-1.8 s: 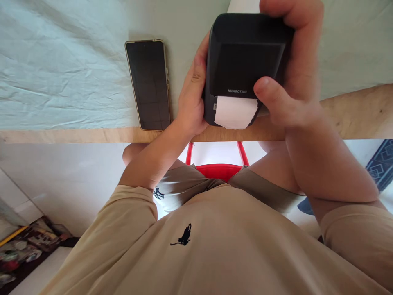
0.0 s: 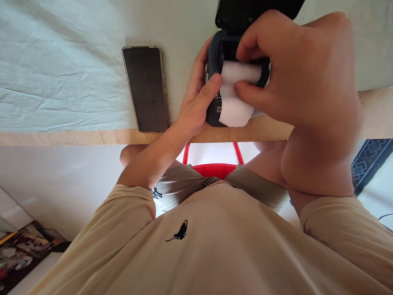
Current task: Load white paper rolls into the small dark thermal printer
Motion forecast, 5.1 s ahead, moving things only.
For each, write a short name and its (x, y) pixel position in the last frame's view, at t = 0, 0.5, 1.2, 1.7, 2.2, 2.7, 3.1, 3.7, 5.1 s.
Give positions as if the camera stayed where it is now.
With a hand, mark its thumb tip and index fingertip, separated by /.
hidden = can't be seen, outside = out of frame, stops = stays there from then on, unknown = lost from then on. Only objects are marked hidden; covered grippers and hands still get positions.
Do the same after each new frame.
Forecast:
small dark thermal printer: (233, 79) (232, 77) (231, 74) (229, 74) (215, 70) (214, 70) (215, 70) (219, 72) (234, 83)
white paper roll with narrow core: (241, 74) (240, 74) (329, 12) (311, 22) (307, 30) stops
white paper roll with wide core: hidden hidden hidden hidden (253, 6) (251, 44) (279, 32) (283, 50) hidden
left hand: (219, 67)/(229, 44) (209, 57)/(208, 35) (203, 60)/(214, 27) (201, 61)/(207, 24) (184, 68)/(200, 38) (183, 66)/(201, 43) (183, 67)/(201, 51) (192, 69)/(203, 50) (216, 74)/(234, 42)
right hand: (248, 82)/(246, 52) (246, 87)/(238, 65) outside (303, 48)/(306, 4) (334, 9)/outside (265, 24)/(254, 27) (275, 53)/(289, 18) (267, 69)/(274, 54) unknown

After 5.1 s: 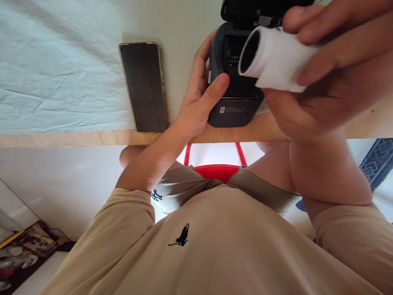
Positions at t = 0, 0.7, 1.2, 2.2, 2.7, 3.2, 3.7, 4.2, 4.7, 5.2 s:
small dark thermal printer: (236, 78) (238, 79) (237, 76) (239, 74) (240, 73) (242, 72) (238, 74) (241, 73) (238, 73) (245, 75)
white paper roll with wide core: hidden (257, 64) (243, 73) (239, 75) (241, 77) (239, 106) (233, 108) (233, 108) (232, 108) (236, 112)
left hand: (216, 68)/(237, 32) (223, 77)/(234, 31) (216, 68)/(227, 38) (233, 99)/(220, 11) (224, 84)/(214, 17) (191, 77)/(216, 35) (202, 69)/(229, 29) (198, 60)/(226, 57) (197, 55)/(218, 44) (200, 56)/(224, 41)

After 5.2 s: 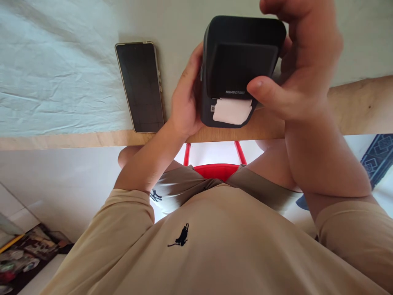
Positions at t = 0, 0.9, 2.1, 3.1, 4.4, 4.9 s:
small dark thermal printer: (239, 72) (230, 67) (235, 68) (229, 65) stops
white paper roll with wide core: (232, 110) (234, 55) hidden (271, 37) stops
left hand: (195, 55)/(217, 39) (204, 52)/(218, 41) (210, 60)/(221, 39) (197, 53)/(212, 41) (201, 56)/(210, 41) (200, 57)/(210, 42)
right hand: (261, 84)/(261, 4) outside unknown

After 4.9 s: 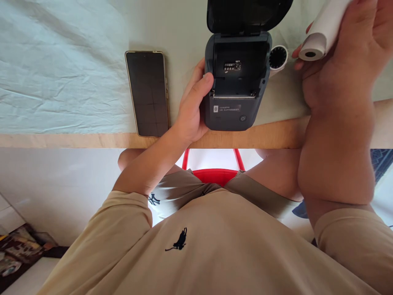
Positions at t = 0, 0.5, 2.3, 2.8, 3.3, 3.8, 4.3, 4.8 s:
small dark thermal printer: (237, 81) (237, 81) (237, 82) (237, 82) (237, 82) (239, 87) stops
white paper roll with narrow core: (325, 29) (315, 27) hidden hidden (320, 60) (264, 69) (252, 74) (245, 81)
left hand: (210, 71)/(221, 59) (210, 71)/(222, 58) (211, 72)/(223, 59) (212, 72)/(225, 60) (209, 79)/(218, 58) (218, 85)/(226, 57) (223, 94)/(230, 58) (226, 92)/(233, 56)
right hand: outside (322, 32)/outside unknown

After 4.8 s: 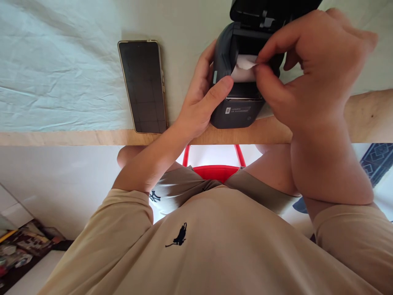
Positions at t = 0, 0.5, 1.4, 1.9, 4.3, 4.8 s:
white paper roll with narrow core: (247, 69) (238, 72) (243, 77) (246, 80) (235, 112) (234, 104)
left hand: (225, 83)/(234, 41) (215, 83)/(215, 17) (220, 91)/(218, 21) (228, 77)/(208, 19) (194, 56)/(216, 34) (196, 56)/(216, 30)
right hand: (263, 73)/(263, 60) (252, 100)/(244, 89) (289, 49)/outside (281, 53)/outside (260, 89)/(259, 3) (258, 98)/outside

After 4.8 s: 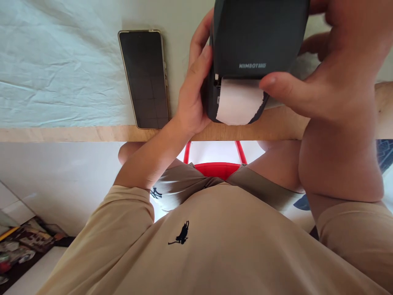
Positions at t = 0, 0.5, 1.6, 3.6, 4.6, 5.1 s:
white paper roll with narrow core: (241, 97) (249, 58) hidden outside stops
left hand: (203, 44)/(225, 15) (203, 43)/(224, 14) (225, 55)/outside (224, 53)/(230, 19) (210, 46)/(219, 12) (206, 44)/(215, 8)
right hand: (267, 90)/outside outside unknown

